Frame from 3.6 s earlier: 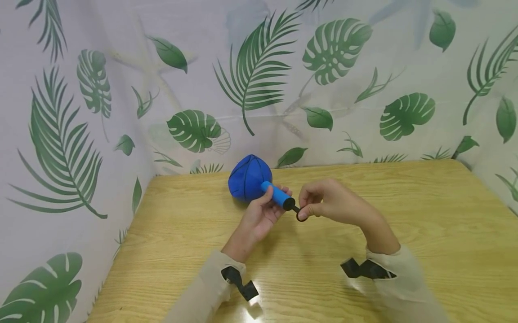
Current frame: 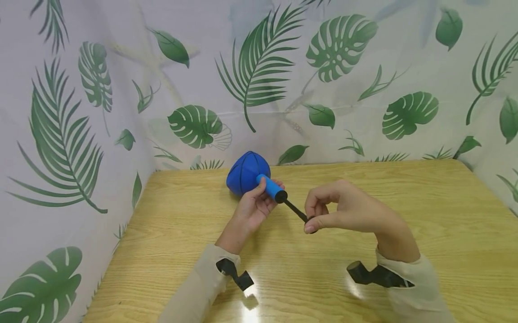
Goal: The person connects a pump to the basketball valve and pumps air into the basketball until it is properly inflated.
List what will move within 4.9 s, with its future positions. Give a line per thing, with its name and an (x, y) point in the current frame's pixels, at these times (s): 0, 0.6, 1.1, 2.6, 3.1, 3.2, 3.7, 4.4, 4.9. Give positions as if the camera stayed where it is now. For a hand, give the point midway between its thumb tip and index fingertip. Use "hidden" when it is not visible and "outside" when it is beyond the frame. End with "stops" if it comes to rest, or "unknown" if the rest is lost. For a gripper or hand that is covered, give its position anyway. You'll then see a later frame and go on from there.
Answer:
right hand: (313, 220) (302, 206) (298, 203) (307, 211) (299, 203) (297, 203) (298, 206) (314, 220) (309, 208)

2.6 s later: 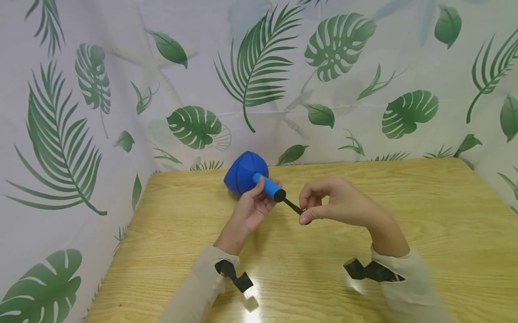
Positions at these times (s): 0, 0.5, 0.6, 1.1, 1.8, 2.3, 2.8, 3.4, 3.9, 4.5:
blue hand pump with black plunger: (272, 189) (279, 193) (280, 194) (279, 195) (272, 188) (278, 191) (281, 195) (279, 195) (270, 188) (276, 191)
left hand: (274, 176) (281, 180) (281, 181) (280, 180) (275, 176) (279, 179) (284, 182) (282, 180) (273, 176) (277, 178)
right hand: (307, 212) (298, 203) (297, 203) (297, 207) (314, 220) (309, 209) (297, 204) (297, 207) (307, 220) (301, 212)

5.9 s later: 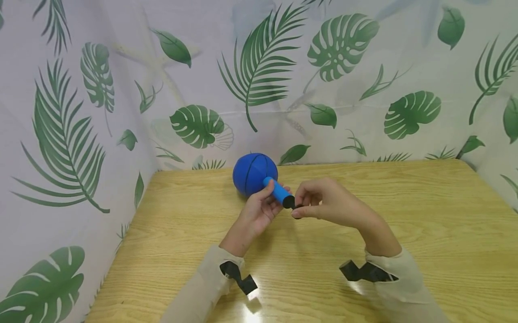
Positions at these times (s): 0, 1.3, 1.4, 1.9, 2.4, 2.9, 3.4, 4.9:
right hand: (301, 209) (299, 206) (299, 205) (299, 209) (312, 224) (308, 210) (300, 204) (301, 210)

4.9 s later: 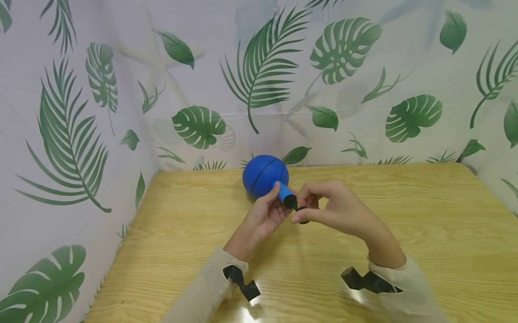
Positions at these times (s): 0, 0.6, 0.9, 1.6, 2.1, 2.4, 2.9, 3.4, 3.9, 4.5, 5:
blue hand pump with black plunger: (287, 196) (285, 194) (283, 194) (281, 193) (283, 194) (283, 194) (282, 194) (280, 194) (272, 189) (278, 193) (279, 196)
left hand: (288, 182) (289, 183) (287, 181) (284, 179) (288, 181) (288, 181) (287, 181) (285, 180) (277, 176) (283, 180) (283, 181)
right hand: (303, 212) (298, 205) (297, 207) (301, 220) (298, 208) (296, 206) (296, 208) (295, 211) (301, 228) (305, 228) (298, 215)

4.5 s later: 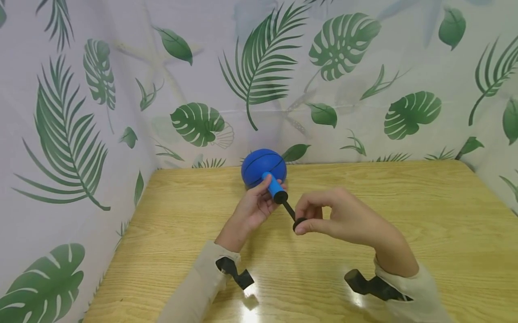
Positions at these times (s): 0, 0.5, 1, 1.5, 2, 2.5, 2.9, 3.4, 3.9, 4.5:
right hand: (302, 223) (295, 211) (293, 202) (291, 202) (290, 214) (293, 231) (293, 230) (296, 221) (294, 210) (294, 202)

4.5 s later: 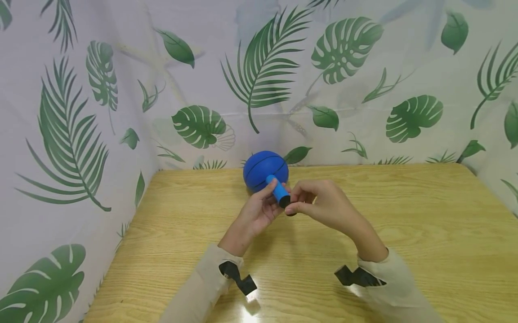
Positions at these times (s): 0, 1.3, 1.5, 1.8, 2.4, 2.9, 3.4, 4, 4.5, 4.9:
small blue basketball: (265, 173) (268, 174) (269, 175) (271, 177) (278, 178) (276, 182) (263, 173) (252, 165) stops
blue hand pump with black plunger: (280, 193) (288, 197) (289, 198) (295, 200) (308, 200) (313, 193) (307, 187) (299, 187) (296, 192) (297, 191)
left hand: (285, 179) (289, 184) (276, 185) (261, 172) (276, 166) (274, 174) (267, 165) (257, 158) stops
right hand: (296, 205) (291, 193) (293, 194) (298, 196) (313, 197) (318, 193) (309, 185) (300, 186) (299, 192) (299, 190)

